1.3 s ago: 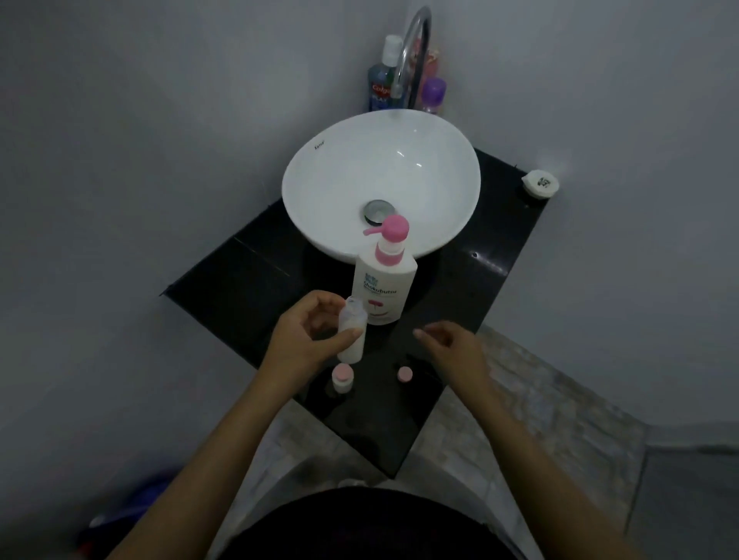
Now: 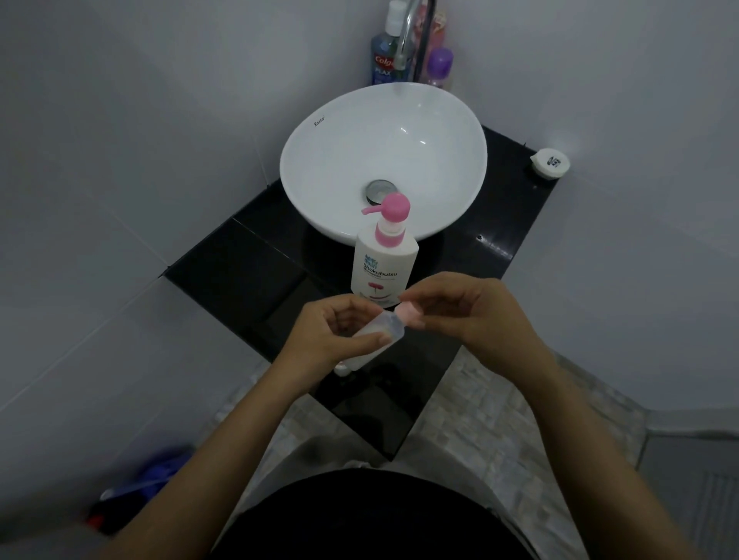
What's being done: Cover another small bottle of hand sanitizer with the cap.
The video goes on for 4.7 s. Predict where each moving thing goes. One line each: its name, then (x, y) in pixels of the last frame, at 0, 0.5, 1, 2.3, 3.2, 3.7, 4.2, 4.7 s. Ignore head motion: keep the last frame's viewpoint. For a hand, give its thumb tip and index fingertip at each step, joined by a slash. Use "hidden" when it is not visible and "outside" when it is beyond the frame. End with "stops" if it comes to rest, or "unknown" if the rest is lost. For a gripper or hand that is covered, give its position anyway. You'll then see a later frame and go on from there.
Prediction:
small translucent bottle: (373, 341) (368, 334) (378, 334) (373, 332) (364, 338) (388, 354) (379, 368) (380, 367)
small pink bottle cap: (408, 313) (405, 307) (415, 307) (412, 309) (400, 308) (396, 340) (384, 358) (384, 358)
left hand: (386, 337)/(387, 315) (382, 331)/(382, 308) (397, 333)/(395, 308) (396, 331)/(392, 306) (382, 331)/(379, 309) (346, 299)/(352, 296) (337, 313)/(345, 308) (350, 335)/(350, 327)
right hand: (410, 318)/(399, 296) (411, 311)/(403, 288) (423, 299)/(413, 302) (416, 309)/(404, 298) (399, 310)/(392, 300) (388, 340)/(390, 329) (380, 363)/(381, 350) (383, 355)/(392, 335)

